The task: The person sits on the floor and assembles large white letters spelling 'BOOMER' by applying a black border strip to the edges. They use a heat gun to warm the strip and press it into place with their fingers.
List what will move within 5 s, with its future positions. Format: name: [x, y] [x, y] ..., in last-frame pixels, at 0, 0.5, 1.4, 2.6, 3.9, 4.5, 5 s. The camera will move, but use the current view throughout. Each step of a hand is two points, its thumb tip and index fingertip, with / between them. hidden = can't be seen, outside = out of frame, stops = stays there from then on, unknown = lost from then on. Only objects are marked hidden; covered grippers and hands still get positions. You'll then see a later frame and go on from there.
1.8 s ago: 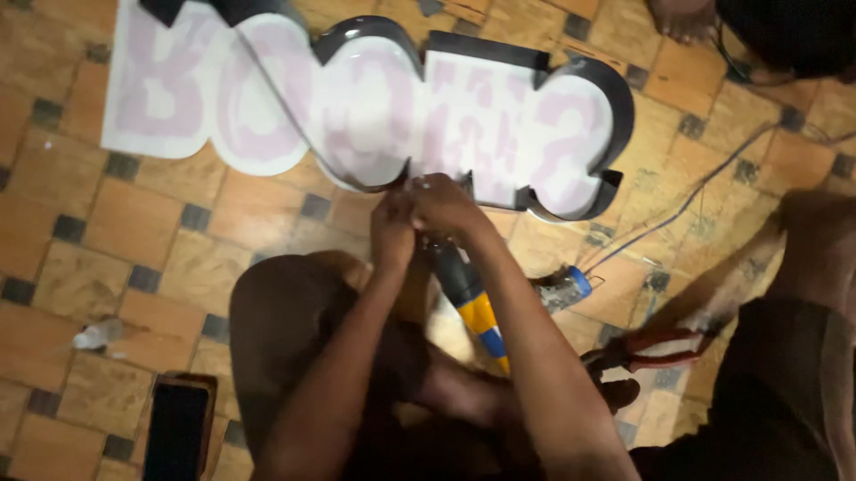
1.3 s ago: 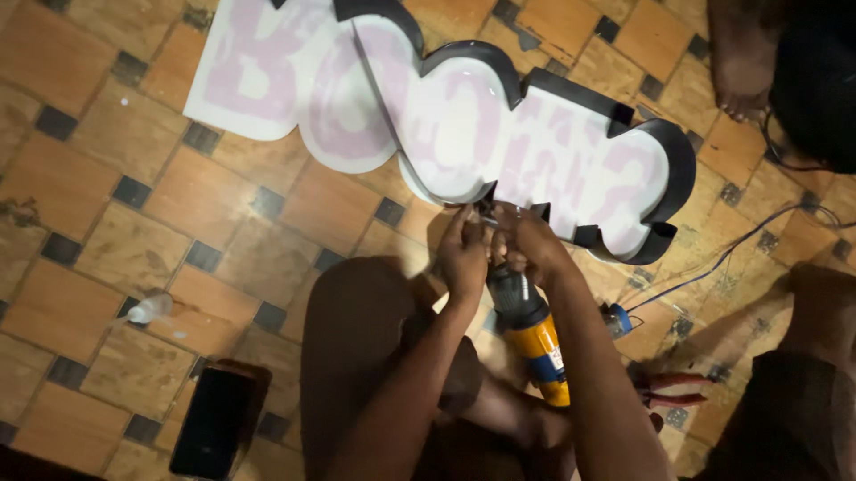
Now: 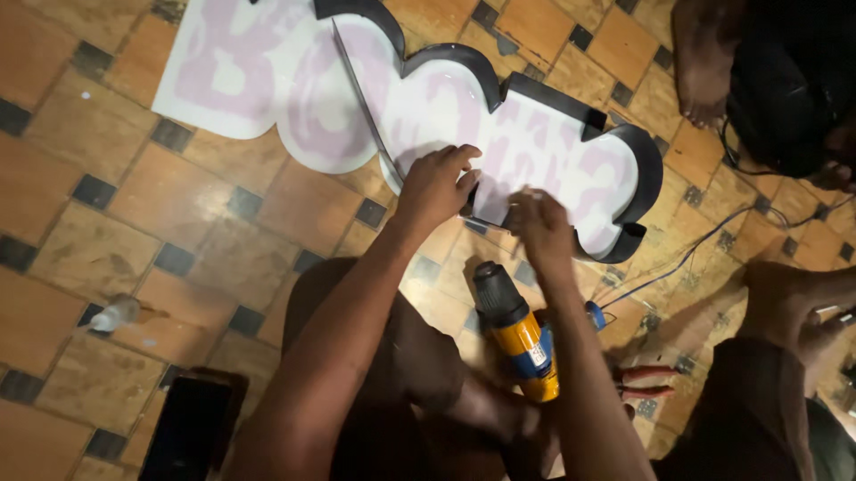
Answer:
white letter-shaped sign: [415, 114] [415, 114] [415, 114] [415, 114] [415, 114] [415, 114] [437, 156]
silver pen: [492, 226] [529, 229] [491, 209] hidden [569, 215] [568, 233] [564, 235]
left hand: [474, 171]/[476, 151] [481, 198]/[456, 191] [472, 181]/[466, 153] [472, 178]/[461, 132] [478, 181]/[463, 151] [375, 113]/[366, 83] [322, 163]/[285, 133]
right hand: [517, 196]/[511, 201] [524, 215]/[517, 211] [477, 208]/[477, 199] [476, 211]/[471, 205] [580, 218]/[578, 214] [559, 244]/[558, 233] [533, 242]/[527, 229]

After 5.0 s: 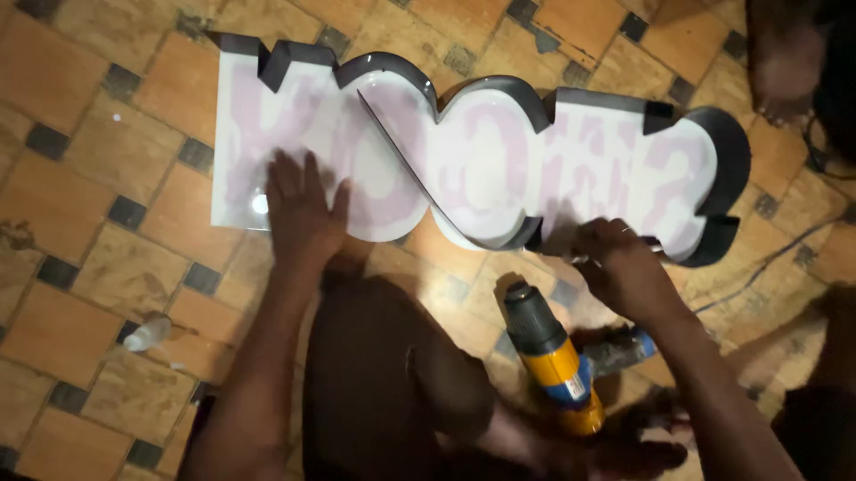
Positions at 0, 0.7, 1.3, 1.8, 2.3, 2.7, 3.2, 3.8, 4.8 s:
black border strip: [431, 200] [420, 180] [429, 185] [433, 197] [442, 209] [434, 217] [426, 212] [424, 207] [421, 203]
silver pen: [609, 253] [525, 253] [476, 243] [537, 260] [567, 233] [558, 223] [539, 238] [533, 230] [564, 247]
left hand: [349, 174]/[312, 143] [431, 186]/[401, 122] [439, 182]/[412, 118] [438, 176]/[384, 113] [439, 246]/[445, 218] [432, 238]/[443, 224] [442, 236]/[441, 230] [434, 229]/[436, 222] [437, 229]/[440, 219]
right hand: [573, 259]/[566, 244] [504, 252]/[498, 241] [469, 242]/[461, 234] [547, 260]/[535, 244] [527, 254]/[528, 229] [521, 250]/[520, 232] [509, 250]/[512, 247] [508, 254]/[506, 252] [548, 239]/[548, 216]

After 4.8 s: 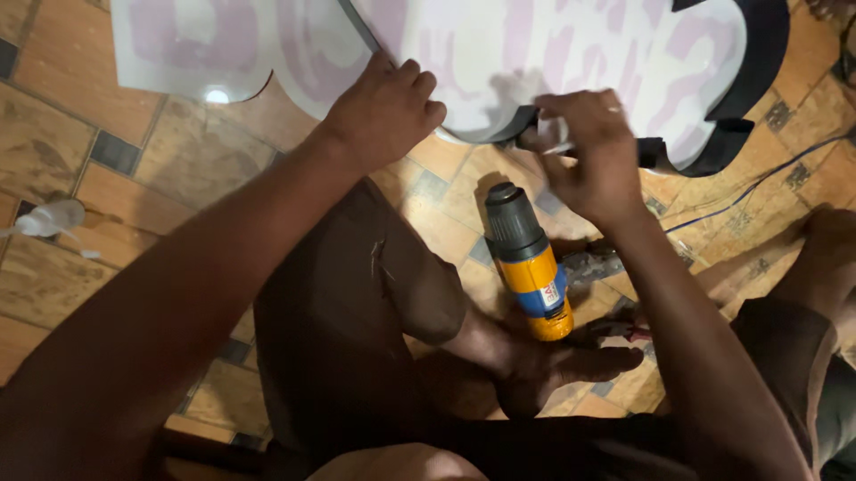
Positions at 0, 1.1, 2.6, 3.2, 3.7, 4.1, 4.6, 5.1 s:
black border strip: [395, 69] [396, 118] [430, 86] [416, 101] [414, 100] [418, 103] [420, 101] [415, 96]
silver pen: [559, 144] [594, 196] [536, 148] [581, 123] [563, 125] [550, 127] stops
left hand: [414, 119]/[418, 107] [398, 141]/[395, 96] [403, 60]/[409, 53] [401, 94]/[406, 87] [397, 92]/[397, 85] [405, 89]/[403, 84] [400, 88]/[401, 83] [392, 83]/[397, 75]
right hand: [542, 134]/[545, 106] [575, 200]/[578, 184] [528, 146]/[531, 146] [572, 114]/[567, 113] [554, 121]/[557, 117] [536, 119]/[543, 123] stops

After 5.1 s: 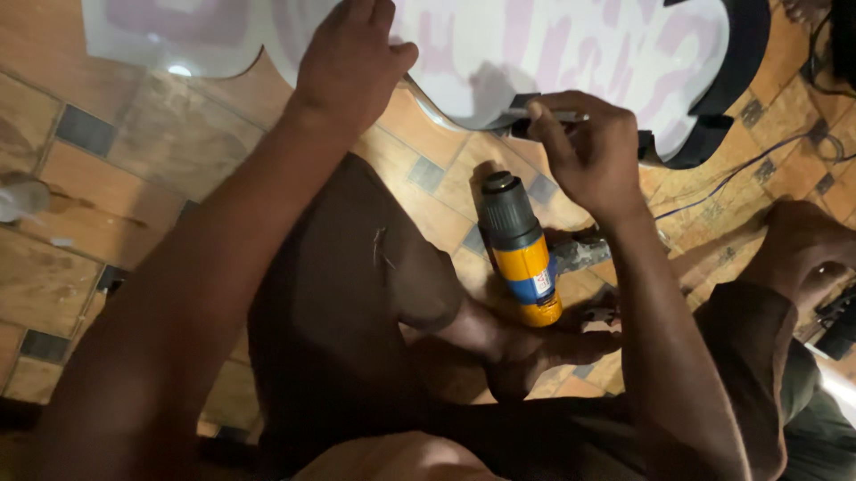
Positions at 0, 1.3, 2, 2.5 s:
black border strip: [407, 80] hidden [376, 62] [375, 61]
silver pen: [548, 115] [510, 125] [598, 126] [593, 179]
right hand: [535, 109]/[537, 105] [488, 121]/[490, 115] [580, 127]/[582, 138] [574, 184]/[585, 183]

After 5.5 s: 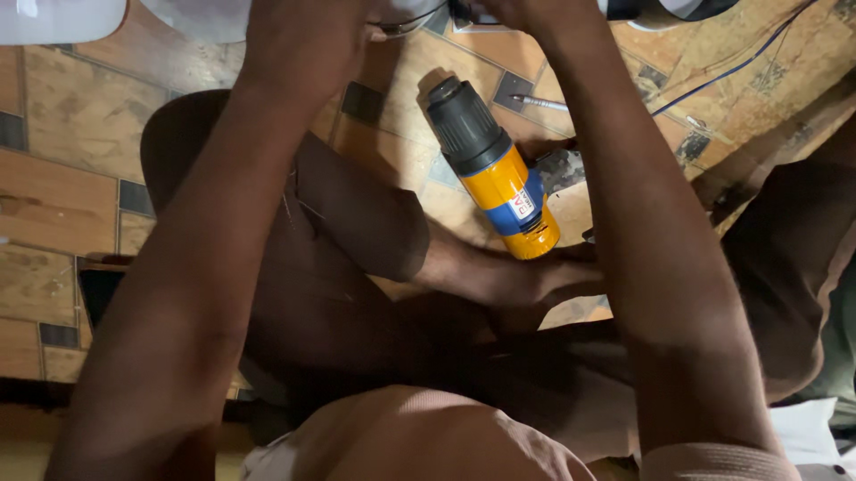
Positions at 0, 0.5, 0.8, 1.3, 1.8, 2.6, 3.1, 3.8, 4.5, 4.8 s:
black border strip: [408, 24] [428, 13] [372, 35] outside outside outside outside outside outside outside
yellow and blue heat gun: [496, 179] [496, 179] [496, 179] [496, 179] [496, 179] [496, 179] [496, 179] outside outside outside
left hand: [371, 27]/[384, 13] [396, 23]/[386, 8] unknown

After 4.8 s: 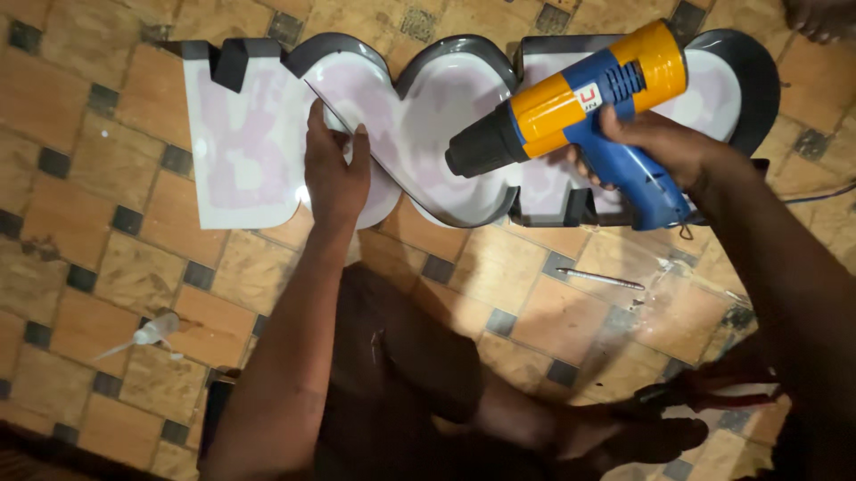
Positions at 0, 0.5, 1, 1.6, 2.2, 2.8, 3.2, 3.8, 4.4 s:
yellow and blue heat gun: [568, 107] [553, 117] [562, 107] [546, 112] [550, 112] [559, 125] [558, 128] [550, 118] [546, 113]
right hand: [606, 115]/[567, 150] [589, 128]/[550, 166] [599, 116]/[558, 160] [582, 115]/[547, 159] [595, 113]/[561, 168] [601, 124]/[566, 170] [599, 129]/[565, 178] [586, 117]/[557, 165] [576, 159]/[602, 133]

